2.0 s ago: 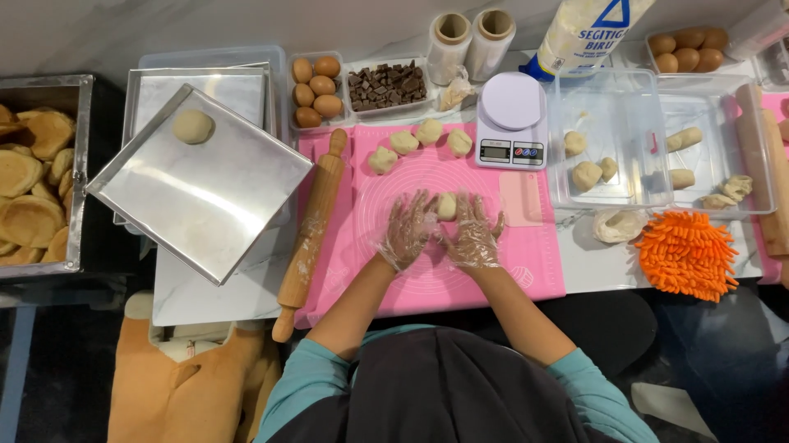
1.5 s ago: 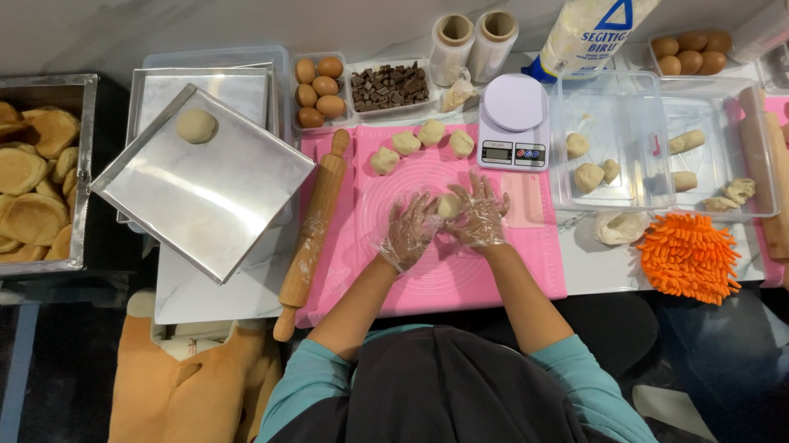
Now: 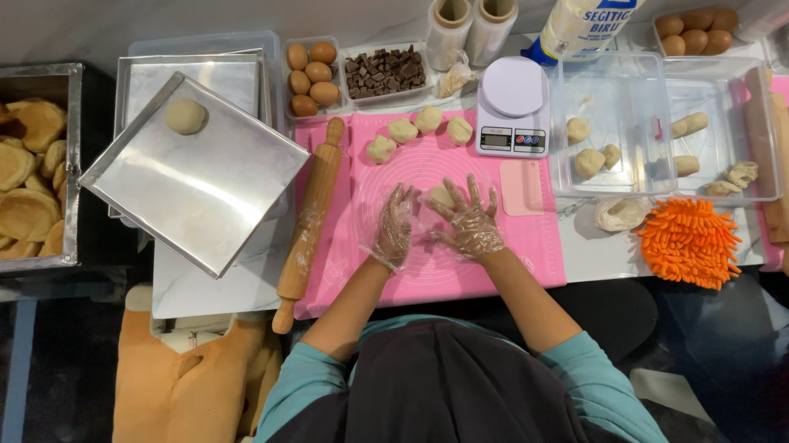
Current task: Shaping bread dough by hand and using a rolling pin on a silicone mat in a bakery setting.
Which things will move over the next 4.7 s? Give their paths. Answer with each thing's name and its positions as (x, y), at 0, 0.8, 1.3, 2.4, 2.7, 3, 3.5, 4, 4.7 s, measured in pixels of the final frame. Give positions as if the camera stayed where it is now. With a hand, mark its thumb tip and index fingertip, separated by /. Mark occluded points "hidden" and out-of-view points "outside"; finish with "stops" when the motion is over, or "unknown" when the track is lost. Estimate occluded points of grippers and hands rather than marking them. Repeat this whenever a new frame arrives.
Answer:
left hand: (413, 225)/(403, 187) (428, 212)/(427, 187) (439, 197)/(433, 175) (430, 217)/(420, 184) (441, 214)/(431, 193) (440, 216)/(435, 190) (433, 207)/(425, 190) (406, 212)/(401, 184) (434, 219)/(435, 192)
right hand: (428, 234)/(426, 200) (440, 224)/(445, 184) (429, 216)/(450, 180) (436, 231)/(457, 191) (431, 229)/(441, 188) (432, 228)/(440, 189) (438, 223)/(458, 188) (430, 220)/(457, 183) (439, 223)/(460, 189)

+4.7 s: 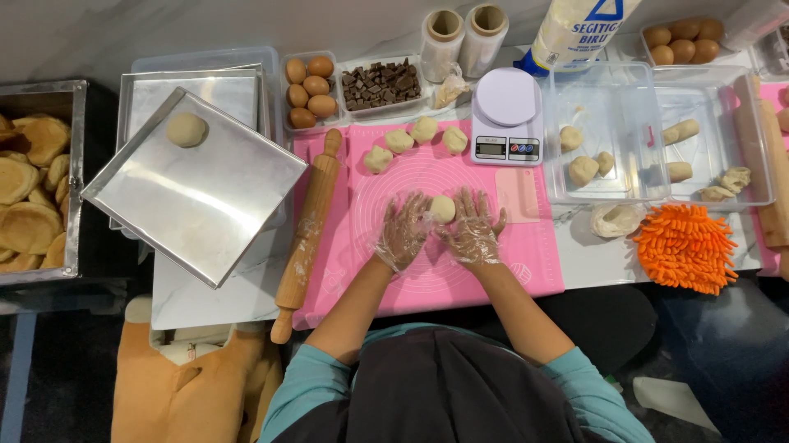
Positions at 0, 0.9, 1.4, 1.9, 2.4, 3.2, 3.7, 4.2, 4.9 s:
left hand: (432, 226)/(432, 199) (428, 235)/(426, 206) (382, 204)/(416, 194) (431, 218)/(428, 203) (431, 225)/(432, 206) (432, 221)/(417, 194) (433, 221)/(432, 197) (432, 222)/(427, 204) (407, 214)/(401, 195)
right hand: (437, 230)/(458, 196) (438, 228)/(462, 195) (434, 235)/(459, 195) (436, 229)/(461, 196) (426, 257)/(425, 224) (430, 237)/(438, 197) (436, 237)/(456, 201) (434, 239)/(456, 206) (423, 229)/(421, 211)

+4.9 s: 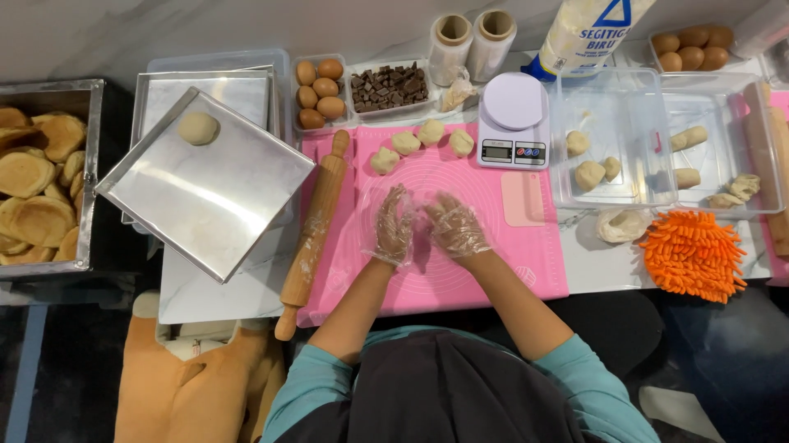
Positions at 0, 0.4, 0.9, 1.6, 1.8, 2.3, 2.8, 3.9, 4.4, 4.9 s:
smooth round dough ball: (445, 218) (444, 225) (451, 223) (439, 226) (442, 231) (443, 231) (431, 221) (229, 156) (243, 154) (248, 150)
left hand: (411, 213)/(405, 194) (409, 211)/(404, 193) (435, 225)/(443, 219) (414, 223)/(442, 218) (422, 223)/(448, 224) (421, 223)/(448, 215) (440, 239)/(441, 223) (233, 146)/(225, 136) (247, 142)/(230, 137) (270, 156)/(262, 138)
right hand: (427, 228)/(425, 210) (439, 238)/(443, 221) (443, 219)/(447, 209) (426, 235)/(440, 212) (429, 241)/(442, 217) (431, 239)/(443, 218) (491, 225)/(460, 198) (488, 209)/(470, 201) stops

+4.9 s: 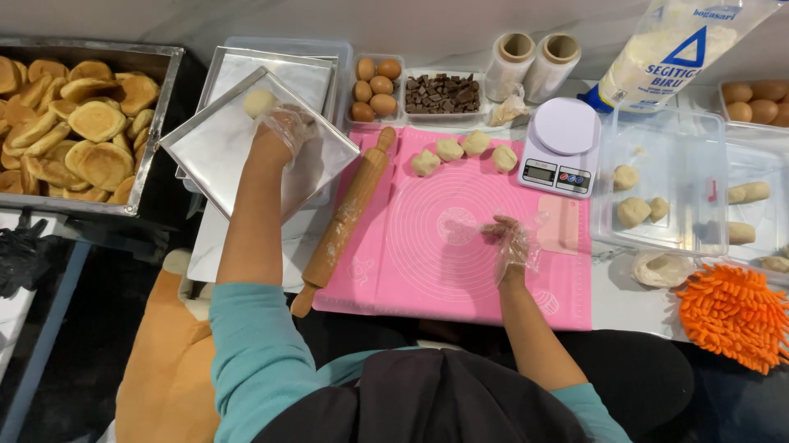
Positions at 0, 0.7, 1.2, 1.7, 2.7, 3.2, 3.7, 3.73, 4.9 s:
lumpy dough piece: (503, 159) (503, 159) (503, 159) (503, 159) (503, 159) (503, 159) (505, 155) (505, 155) (510, 223)
left hand: (316, 135)/(312, 117) (466, 265)/(469, 226) (451, 213)/(444, 184) (476, 235)/(467, 202) (427, 200)/(423, 184) (438, 212)/(434, 191) (456, 219)/(448, 189) (453, 217)/(447, 189) (452, 220)/(446, 196)
right hand: (514, 221)/(498, 215) (480, 239)/(494, 207) (676, 260)/(685, 268) (643, 268)/(661, 268) (455, 229)/(470, 196) (460, 239)/(479, 200) (490, 167)/(497, 147) (487, 168)/(493, 144) (524, 207)/(510, 205)

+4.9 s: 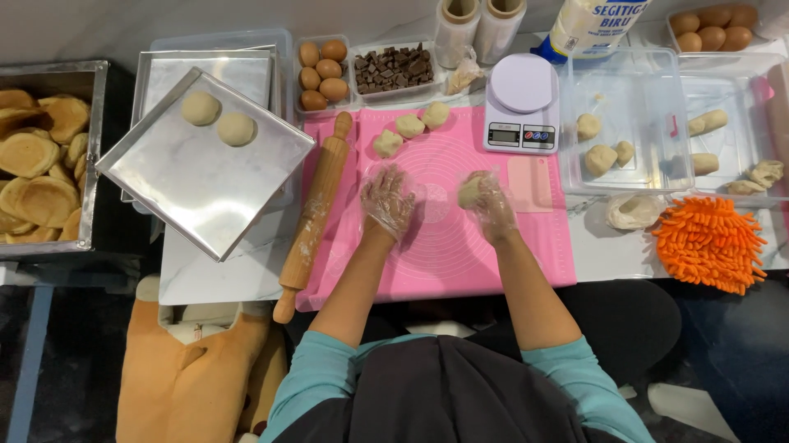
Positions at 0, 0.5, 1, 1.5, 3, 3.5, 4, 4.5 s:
lumpy dough piece: (473, 193) (447, 207) (441, 213) (491, 202) (453, 217) (472, 218) (466, 228) (459, 225)
left hand: (415, 200)/(406, 176) (449, 216)/(442, 192) (436, 201)/(444, 183) (386, 186)/(424, 174) (460, 210)/(447, 200) (457, 227)/(450, 212) (463, 244)/(465, 215) (462, 238)/(460, 204)
right hand: (485, 174)/(471, 175) (476, 183)/(447, 175) (428, 229)/(436, 194) (481, 191)/(489, 205) (451, 201)/(444, 196) (500, 185)/(476, 198) (494, 185)/(460, 209) (482, 190)/(462, 206)

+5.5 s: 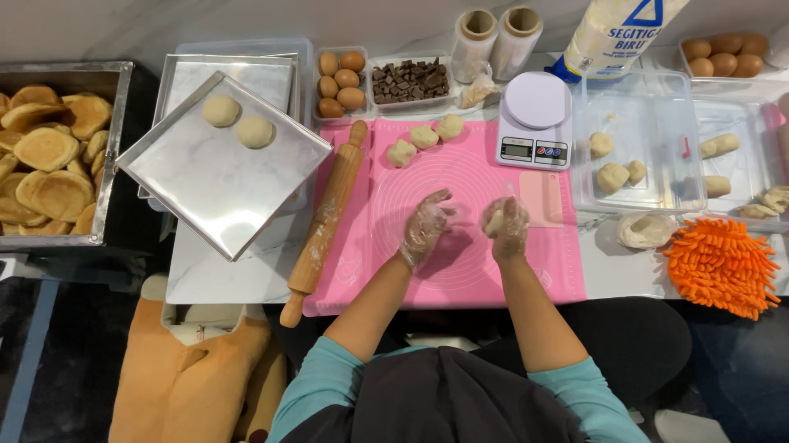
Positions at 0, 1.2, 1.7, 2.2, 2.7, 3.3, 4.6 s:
lumpy dough piece: (496, 221) (451, 211) (463, 212) (450, 221) (451, 214) (448, 231) (451, 215)
left hand: (448, 209)/(455, 197) (474, 229)/(467, 195) (423, 221)/(424, 177) (465, 239)/(469, 204) (451, 233)/(449, 192) (421, 220)/(440, 199) (437, 215)/(450, 201)
right hand: (511, 195)/(499, 207) (455, 217)/(462, 202) (450, 226)/(473, 193) (449, 233)/(455, 201) (438, 242)/(463, 191) (430, 243)/(429, 207) (445, 238)/(466, 189)

